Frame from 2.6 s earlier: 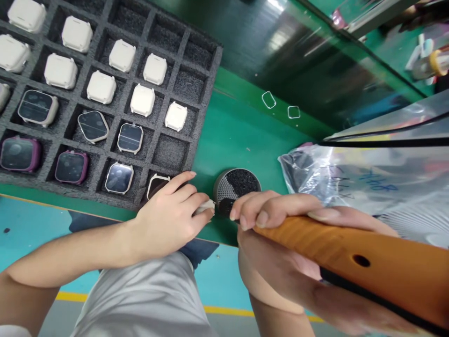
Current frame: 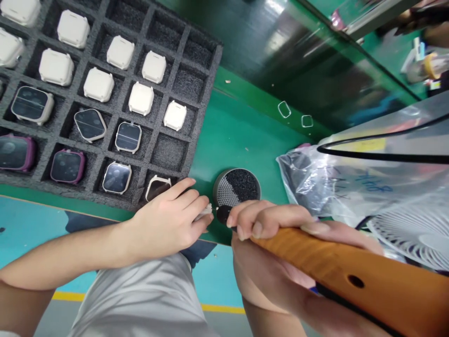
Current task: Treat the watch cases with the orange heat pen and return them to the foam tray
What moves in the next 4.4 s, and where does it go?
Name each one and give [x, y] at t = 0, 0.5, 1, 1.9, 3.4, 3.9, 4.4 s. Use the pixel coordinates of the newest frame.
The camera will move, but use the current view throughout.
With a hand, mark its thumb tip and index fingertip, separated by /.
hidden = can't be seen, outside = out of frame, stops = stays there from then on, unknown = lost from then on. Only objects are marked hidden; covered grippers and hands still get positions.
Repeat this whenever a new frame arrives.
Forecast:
orange heat pen: [340, 271] [364, 252] [384, 237] [392, 272] hidden [379, 238] [377, 276]
left hand: [207, 223]/[207, 215] [207, 227]/[206, 212] [199, 223]/[206, 215] [208, 224]/[206, 212] [201, 222]/[211, 211] [198, 224]/[206, 214] [206, 219]/[207, 211]

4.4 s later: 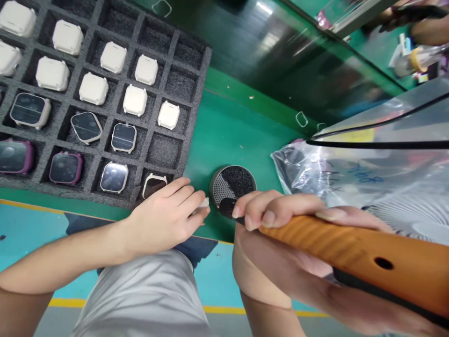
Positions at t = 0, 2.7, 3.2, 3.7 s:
orange heat pen: [354, 255] outside hidden hidden
white watch case: [203, 204] hidden [164, 151] [164, 151]
white watch case: [168, 114] hidden [205, 219] [211, 226]
left hand: [204, 216]/[205, 208] [201, 170]/[206, 160] [196, 225]/[209, 217] [205, 229]/[217, 226]

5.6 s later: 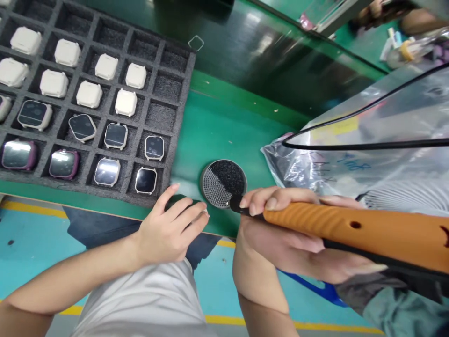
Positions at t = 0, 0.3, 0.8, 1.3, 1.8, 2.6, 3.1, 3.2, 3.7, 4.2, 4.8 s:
orange heat pen: [347, 229] [344, 225] [343, 225] [331, 239] [320, 253] [296, 253] [367, 245] [365, 247] [355, 240] [352, 266] [308, 254]
left hand: [196, 227]/[208, 215] [205, 229]/[204, 214] [203, 226]/[208, 219] [200, 227]/[209, 220] [205, 228]/[209, 220] [204, 226]/[208, 221] [200, 228]/[208, 220] [203, 226]/[206, 219] [198, 226]/[205, 223] [207, 228]/[212, 221] [206, 226]/[210, 222]
right hand: [402, 268]/[345, 203] [379, 257]/[328, 200] [375, 264]/[326, 201] unknown

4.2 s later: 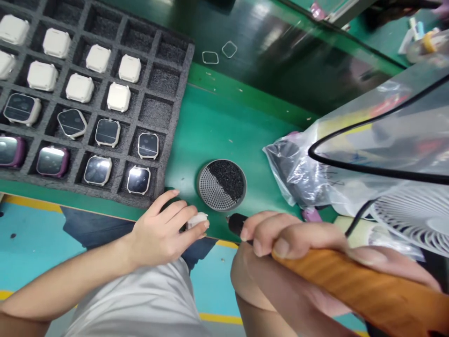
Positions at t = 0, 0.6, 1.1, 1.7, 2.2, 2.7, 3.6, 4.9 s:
orange heat pen: [358, 286] [308, 268] [300, 271] [295, 272] [290, 267] [367, 254] [354, 259] [310, 272]

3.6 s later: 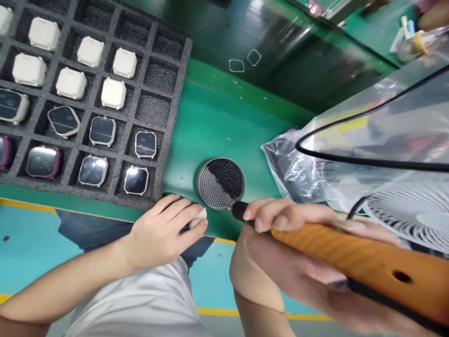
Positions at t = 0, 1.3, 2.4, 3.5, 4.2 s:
orange heat pen: [358, 258] [315, 274] [355, 256] [402, 264] [341, 279]
white watch case: [198, 218] [199, 218] [153, 110] stops
white watch case: [114, 93] [114, 93] [114, 88] [197, 218] [197, 217]
left hand: [196, 229]/[204, 222] [203, 230]/[205, 221] [120, 100]/[118, 81] [193, 224]/[205, 216] [200, 224]/[206, 220]
right hand: outside/[352, 228] outside/[286, 227] [423, 300]/[354, 219] outside/[375, 228] outside/[312, 235]

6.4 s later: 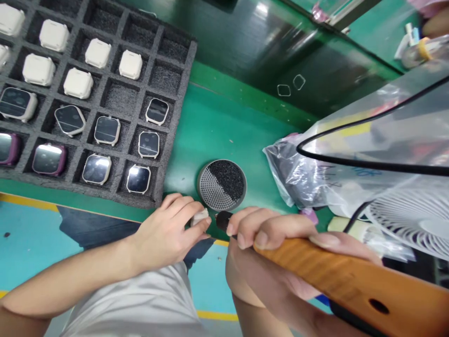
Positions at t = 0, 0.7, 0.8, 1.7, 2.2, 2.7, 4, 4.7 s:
orange heat pen: [344, 284] [326, 272] [326, 273] [355, 270] [360, 243] [366, 258] [305, 277] [316, 233]
left hand: [206, 230]/[208, 221] [207, 230]/[208, 220] [207, 230]/[208, 220] [206, 231]/[208, 219] [197, 230]/[206, 220] [202, 228]/[208, 222] [203, 225]/[205, 224] [198, 225]/[197, 212]
right hand: outside/[322, 245] outside/[308, 235] outside/[309, 236] outside/[336, 226] [441, 298]/[339, 218] [448, 325]/[356, 225] [341, 330]/[283, 239] [364, 274]/[281, 198]

